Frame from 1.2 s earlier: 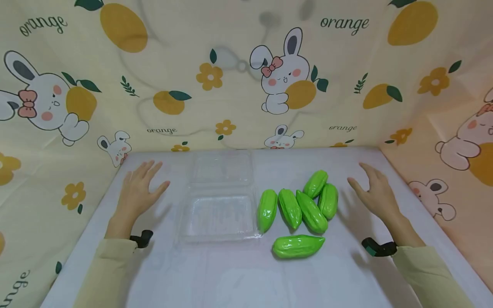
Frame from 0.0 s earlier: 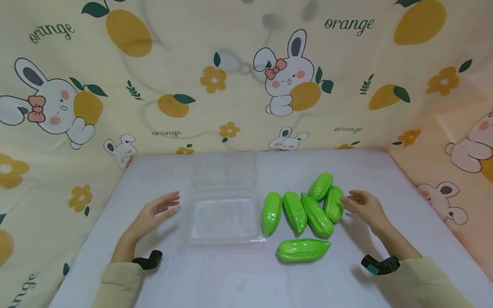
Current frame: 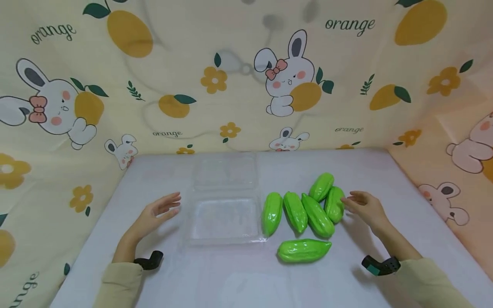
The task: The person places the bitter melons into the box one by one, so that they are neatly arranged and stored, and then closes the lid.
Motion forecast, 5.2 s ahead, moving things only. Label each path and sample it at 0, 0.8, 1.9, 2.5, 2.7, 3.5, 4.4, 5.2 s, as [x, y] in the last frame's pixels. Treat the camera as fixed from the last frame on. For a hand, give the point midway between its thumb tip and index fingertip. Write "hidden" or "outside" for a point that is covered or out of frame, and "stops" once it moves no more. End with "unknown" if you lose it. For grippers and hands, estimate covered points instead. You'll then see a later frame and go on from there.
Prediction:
green bitter melon: [334, 204] [334, 205] [343, 199] [329, 197] [319, 198] [291, 206] [268, 207] [251, 206]
left hand: [184, 201] [192, 209] [193, 211] [195, 212] stops
right hand: [350, 195] [347, 202] [350, 199] [339, 196] [331, 196] [303, 202] [280, 202] [264, 202]

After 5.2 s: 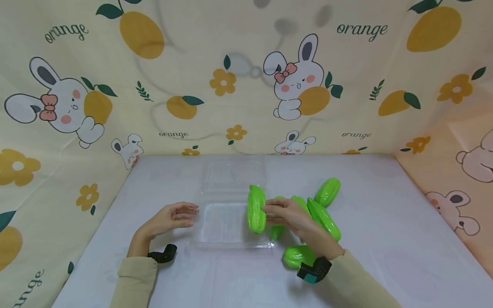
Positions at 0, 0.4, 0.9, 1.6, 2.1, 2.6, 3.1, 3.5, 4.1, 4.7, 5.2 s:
green bitter melon: [257, 209] [248, 210] [235, 213] [220, 218] [212, 220] [209, 221] stops
right hand: [269, 206] [260, 207] [247, 210] [232, 215] [222, 217] [219, 219] [219, 221] [220, 222] [224, 222] [237, 220] [250, 213]

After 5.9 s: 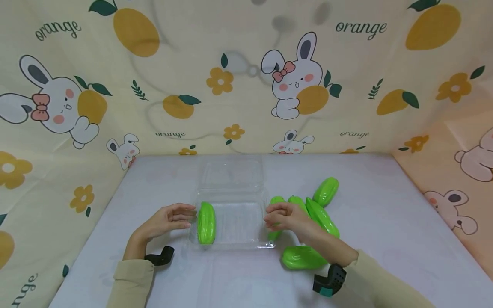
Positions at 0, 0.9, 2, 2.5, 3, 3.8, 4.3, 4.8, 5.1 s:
right hand: [270, 215] [306, 204] [331, 208] [334, 211] [331, 216] [327, 218] [330, 217] [332, 212] [330, 209]

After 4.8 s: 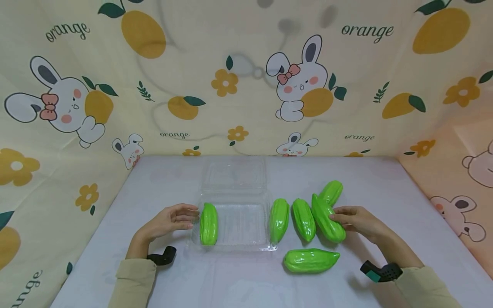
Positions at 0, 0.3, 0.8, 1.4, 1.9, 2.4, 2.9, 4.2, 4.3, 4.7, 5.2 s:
green bitter melon: [328, 219] [326, 216] [318, 214] [304, 211] [295, 211] [285, 209] [276, 211] [250, 212] [247, 212] [239, 215] [232, 219]
right hand: [335, 215] [333, 212] [328, 210] [315, 207] [305, 207] [296, 205] [286, 206] [261, 208] [258, 208] [249, 212] [241, 215]

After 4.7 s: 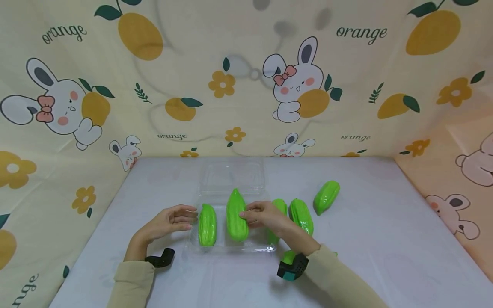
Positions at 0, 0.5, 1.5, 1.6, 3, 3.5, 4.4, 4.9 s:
green bitter melon: [236, 216] [230, 220] [226, 224] stops
right hand: [247, 212] [239, 216] [235, 222] [235, 223] [241, 226] [247, 227] [268, 231] [281, 236]

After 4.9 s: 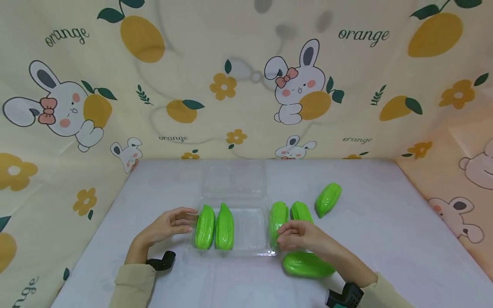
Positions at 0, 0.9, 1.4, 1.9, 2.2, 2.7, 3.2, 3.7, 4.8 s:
green bitter melon: [311, 265] [311, 265] [311, 264] [311, 264] [312, 263] [311, 264] [313, 263] [313, 255] [304, 242]
right hand: [283, 238] [312, 241] [316, 248] [316, 256] [314, 259] [312, 262] [315, 260] [315, 252] [308, 240]

